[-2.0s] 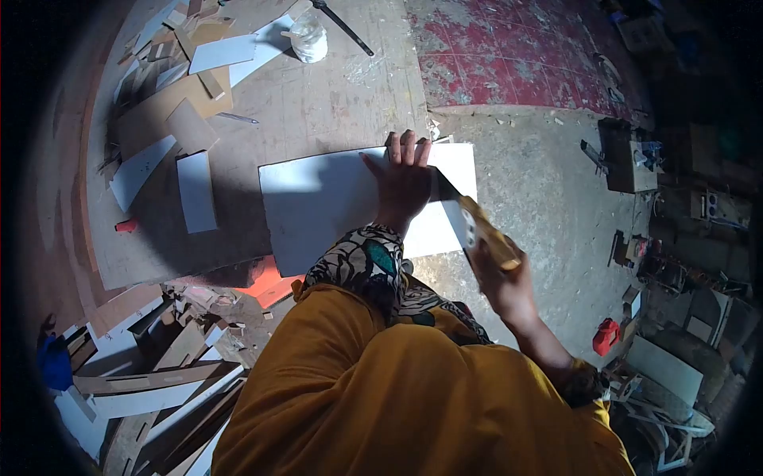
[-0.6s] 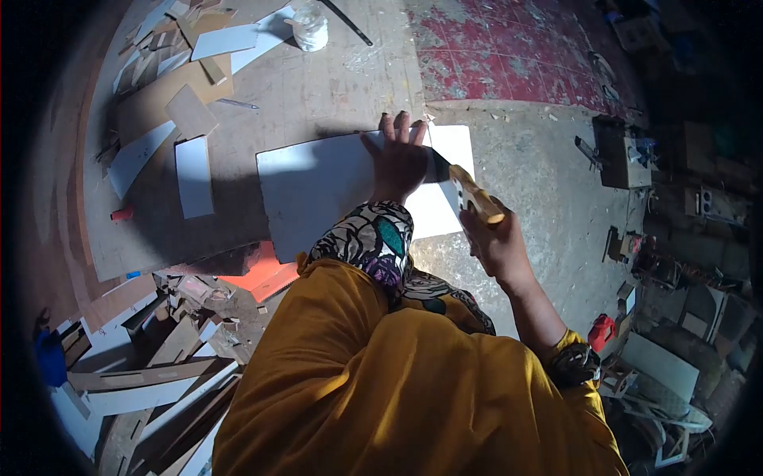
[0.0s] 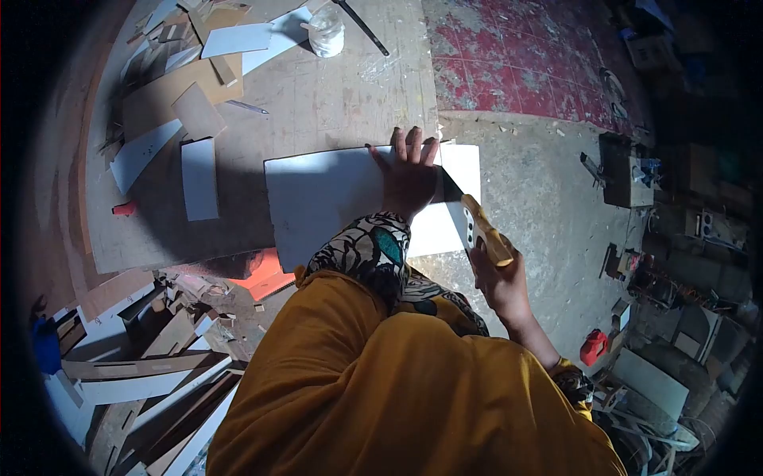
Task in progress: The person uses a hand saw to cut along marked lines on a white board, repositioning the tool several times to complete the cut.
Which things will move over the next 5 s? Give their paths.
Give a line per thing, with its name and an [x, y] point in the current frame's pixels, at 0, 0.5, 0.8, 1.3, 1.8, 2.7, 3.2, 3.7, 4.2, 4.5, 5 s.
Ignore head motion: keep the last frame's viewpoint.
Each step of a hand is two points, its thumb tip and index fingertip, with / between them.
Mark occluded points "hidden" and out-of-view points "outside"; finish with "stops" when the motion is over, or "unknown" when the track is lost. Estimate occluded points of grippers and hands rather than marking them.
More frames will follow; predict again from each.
hand saw with yellow wooden handle: [470, 206] [449, 184] [470, 209] [472, 206] [472, 215] [471, 234] [478, 220] [478, 219] [469, 222] [467, 222] [470, 209]
left hand: [433, 166]/[433, 140] [433, 168]/[430, 143] [434, 167]/[434, 140] [434, 168]/[435, 141] [435, 174]/[437, 147] [433, 171]/[435, 146] [434, 172]/[436, 147] [434, 172]/[437, 147] [434, 171]/[436, 147] [443, 164]/[444, 143] [443, 154]/[444, 136]
right hand: [472, 250]/[475, 244] [438, 212]/[445, 212] [473, 249]/[475, 248] [474, 238]/[474, 233] [471, 251]/[475, 251] [464, 287]/[472, 278] [475, 262]/[477, 256] [479, 261]/[482, 255] [466, 272]/[472, 268] [463, 267]/[474, 264] [466, 259]/[474, 256]

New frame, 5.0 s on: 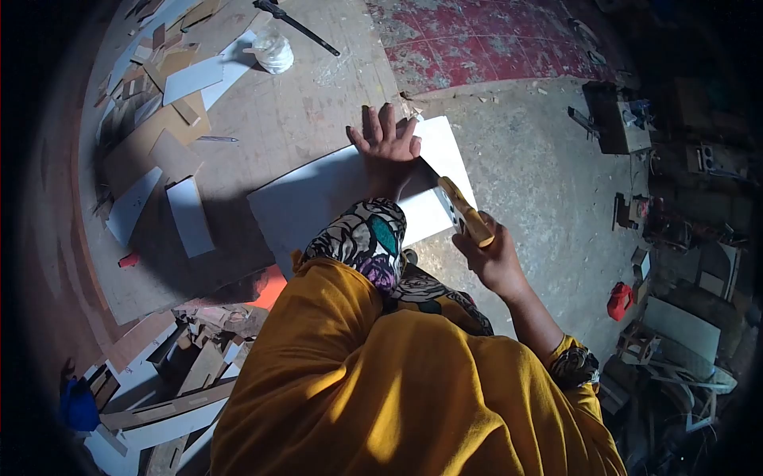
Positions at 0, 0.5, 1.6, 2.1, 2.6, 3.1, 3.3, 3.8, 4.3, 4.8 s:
hand saw with yellow wooden handle: [447, 189] [448, 195] [463, 196] [447, 186] [436, 168] [433, 177] [442, 184] [447, 192] [438, 182] [443, 183]
right hand: [453, 241]/[462, 236] [456, 252]/[463, 242] [471, 253]/[474, 238] [456, 233]/[461, 223] [438, 197]/[442, 197] [435, 213]/[442, 209] [452, 222]/[458, 218] [456, 231]/[461, 222] [441, 223]/[447, 215] [450, 224]/[456, 215]

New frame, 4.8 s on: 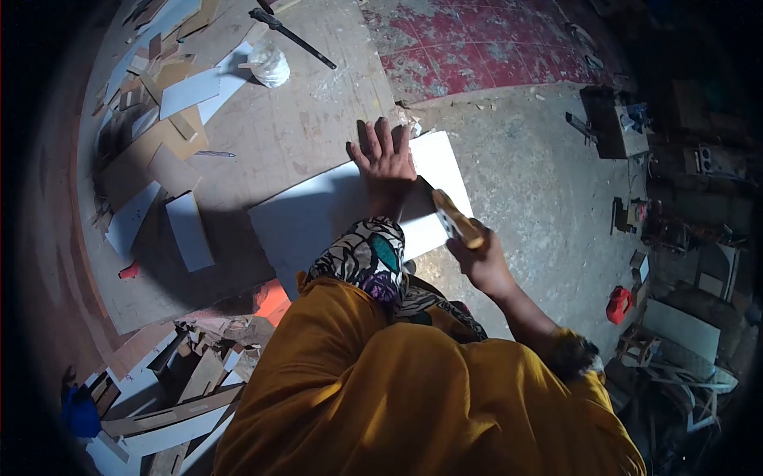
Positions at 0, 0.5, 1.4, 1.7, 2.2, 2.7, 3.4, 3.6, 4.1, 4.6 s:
hand saw with yellow wooden handle: [440, 201] [445, 221] [455, 211] [464, 169] [454, 170] [496, 208] [483, 218] [486, 221] [525, 230] [553, 249]
large white board with marked lines: [359, 212] [363, 212] [376, 212] [374, 216] [376, 222] [380, 235] [374, 231] [373, 231] [384, 235] [391, 239]
left hand: [407, 151]/[404, 128] [408, 155]/[404, 129] [403, 151]/[400, 126] [401, 152]/[402, 126] [413, 173]/[413, 147] [393, 186]/[390, 154] [384, 213]/[377, 182] [383, 213]/[376, 183] [393, 202]/[377, 182] [398, 203]/[381, 181]
right hand: [447, 242]/[453, 233] [448, 277]/[453, 259] [440, 249]/[454, 239] [451, 184]/[460, 200] [440, 187]/[446, 202] [485, 230]/[486, 230] [475, 248]/[481, 248] [477, 255]/[483, 256] [529, 265]/[524, 270] [560, 279]/[546, 277]

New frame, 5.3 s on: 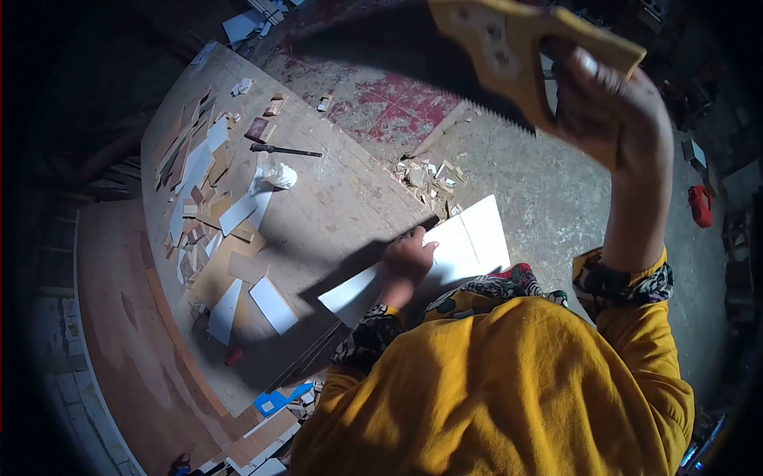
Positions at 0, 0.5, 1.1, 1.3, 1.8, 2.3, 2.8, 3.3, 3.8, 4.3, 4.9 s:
hand saw with yellow wooden handle: [465, 54] [533, 128] [560, 175] [567, 178] [568, 202] [496, 209] [468, 244] [433, 188] [381, 179] [380, 193] [384, 185]
large white board with marked lines: [423, 268] [379, 246] [381, 250] [377, 230] [386, 221] [393, 235] [398, 228] [401, 227] [399, 224] [392, 223] [390, 219]
left hand: [434, 244]/[418, 239] [347, 237]/[323, 231] [342, 241]/[333, 246] [338, 230]/[331, 236] [342, 216]/[335, 223] [354, 236]/[331, 231] [363, 177]/[344, 169] [378, 171]/[365, 155] [376, 165]/[365, 149] [385, 170]/[365, 149] [382, 164]/[366, 147]
right hand: [586, 57]/[565, 76] [582, 143]/[580, 148] [592, 188]/[596, 193] [597, 192]/[601, 198] [597, 224]/[595, 211] [525, 238]/[527, 226] [489, 273]/[493, 267] [462, 244]/[464, 238] [399, 224]/[407, 217] [394, 246]/[401, 234] [393, 238]/[408, 233]

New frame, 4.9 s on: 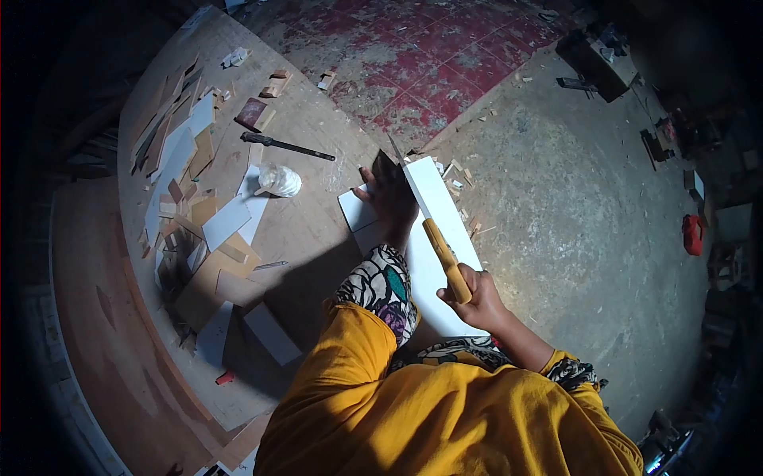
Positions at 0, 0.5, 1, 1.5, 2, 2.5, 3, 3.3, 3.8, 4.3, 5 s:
hand saw with yellow wooden handle: [429, 225] [424, 211] [425, 211] [433, 196] [424, 198] [428, 198] [422, 193] [417, 193] [423, 197] [417, 187] [437, 219]
left hand: [411, 181]/[394, 157] [408, 181]/[396, 161] [406, 181]/[397, 162] [400, 180]/[393, 160] [401, 177]/[394, 168] stops
right hand: [438, 295]/[455, 290] [433, 274]/[449, 268] [443, 272]/[449, 265] [463, 246]/[467, 223] [440, 252]/[444, 229] [448, 249]/[452, 230] [439, 246]/[440, 224] [433, 247]/[434, 225] [441, 254]/[441, 233] [432, 239]/[434, 217] [453, 278]/[455, 258]

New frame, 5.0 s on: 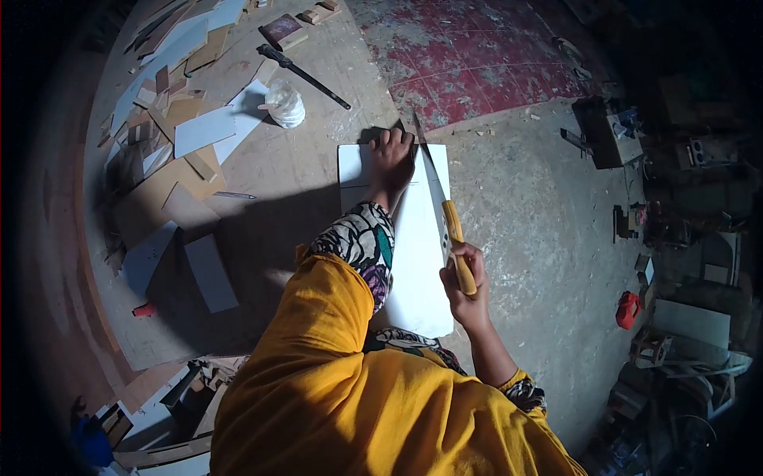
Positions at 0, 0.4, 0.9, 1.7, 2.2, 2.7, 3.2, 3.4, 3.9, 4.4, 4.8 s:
hand saw with yellow wooden handle: [447, 208] [437, 156] [440, 176] [444, 158] [457, 193] [456, 216] [448, 196] [441, 154] [453, 165] [456, 180] [445, 171]
right hand: [442, 271]/[453, 253] [441, 211]/[450, 190] [439, 237]/[449, 215] [449, 207]/[458, 192] [457, 258]/[466, 235] [453, 279]/[463, 267] [447, 263]/[455, 243] [443, 209]/[450, 190] [457, 220]/[466, 202] [451, 244]/[462, 221] [446, 230]/[454, 208]

